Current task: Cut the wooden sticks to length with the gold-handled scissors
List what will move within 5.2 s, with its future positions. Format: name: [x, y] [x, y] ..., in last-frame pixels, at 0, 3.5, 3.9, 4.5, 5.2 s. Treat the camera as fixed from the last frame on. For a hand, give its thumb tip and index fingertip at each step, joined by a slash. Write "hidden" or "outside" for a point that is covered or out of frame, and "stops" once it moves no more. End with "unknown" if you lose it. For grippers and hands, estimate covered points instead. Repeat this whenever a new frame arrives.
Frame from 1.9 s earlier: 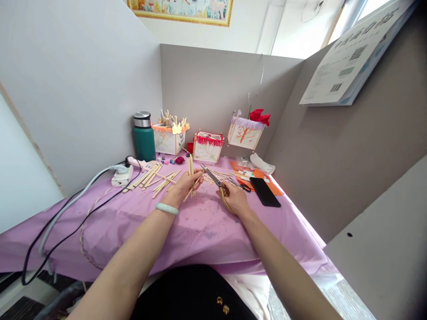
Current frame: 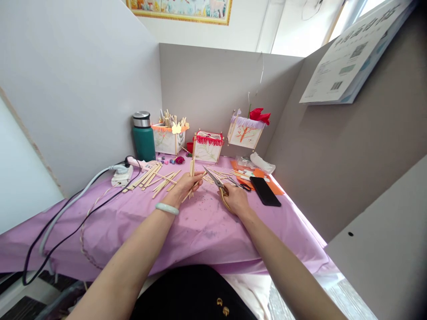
right hand: [220, 190]/[222, 190] [221, 191]/[221, 191] [221, 191]/[221, 191] [223, 189]/[223, 188] [221, 182]/[222, 178]

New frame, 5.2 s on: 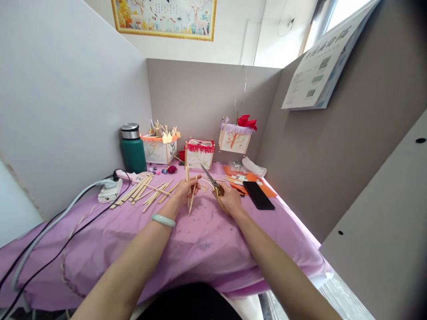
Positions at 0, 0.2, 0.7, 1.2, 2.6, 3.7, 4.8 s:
bunch of wooden sticks: [189, 188] [188, 188] [185, 187] [186, 187] [184, 186] [185, 186] [172, 183]
left hand: [200, 178]/[202, 176] [198, 179]/[199, 176] [199, 179]/[194, 184] [199, 179]/[195, 186] [197, 179]/[194, 184] [192, 177]/[191, 176] [176, 172]/[174, 174]

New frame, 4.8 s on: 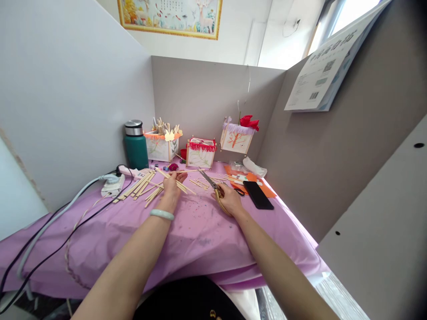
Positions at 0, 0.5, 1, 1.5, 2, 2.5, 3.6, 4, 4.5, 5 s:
gold-handled scissors: [216, 188] [226, 185] [216, 188] [215, 189] [215, 190] [214, 189] [214, 190] [214, 190] [214, 190] [216, 186]
bunch of wooden sticks: [173, 180] [183, 184] [189, 187] [188, 186] [187, 187] [188, 187] [187, 187] [186, 186] [186, 187] [173, 175]
left hand: [178, 170]/[176, 172] [191, 171]/[195, 174] [201, 180]/[201, 181] [200, 178]/[197, 178] [200, 179]/[196, 181] [199, 178]/[198, 179] [199, 178]/[197, 179] [199, 178]/[196, 180] [198, 178]/[197, 179] [184, 168]/[184, 170]
right hand: [213, 194]/[214, 188] [219, 188]/[221, 182] [215, 195]/[214, 190] [215, 195]/[215, 189] [215, 194]/[216, 188] [215, 192]/[216, 192] [215, 193]/[215, 191] [216, 194]/[216, 189] [215, 193]/[217, 193] [218, 191]/[218, 190]

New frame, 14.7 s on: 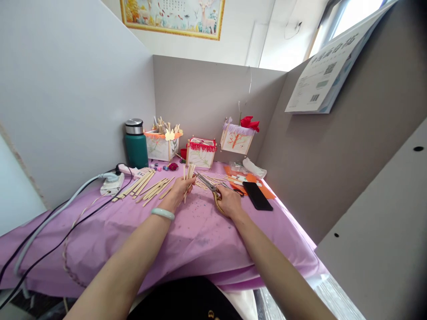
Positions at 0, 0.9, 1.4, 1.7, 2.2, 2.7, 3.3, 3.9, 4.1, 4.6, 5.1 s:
gold-handled scissors: [214, 189] [215, 189] [215, 188] [213, 188] [217, 186] [226, 188] [216, 189] stops
bunch of wooden sticks: [187, 182] [185, 182] [175, 180] [170, 179] [176, 181] [187, 185] stops
left hand: [198, 178]/[195, 180] [195, 175]/[194, 177] [181, 168]/[179, 174] [174, 167]/[174, 173] [179, 170]/[179, 173] [201, 179]/[203, 184] [201, 180]/[201, 180] stops
right hand: [216, 193]/[216, 190] [216, 193]/[217, 193] [214, 195]/[215, 192] [212, 197]/[214, 193] [214, 192]/[215, 188] [221, 189]/[221, 183] [216, 196]/[215, 192] stops

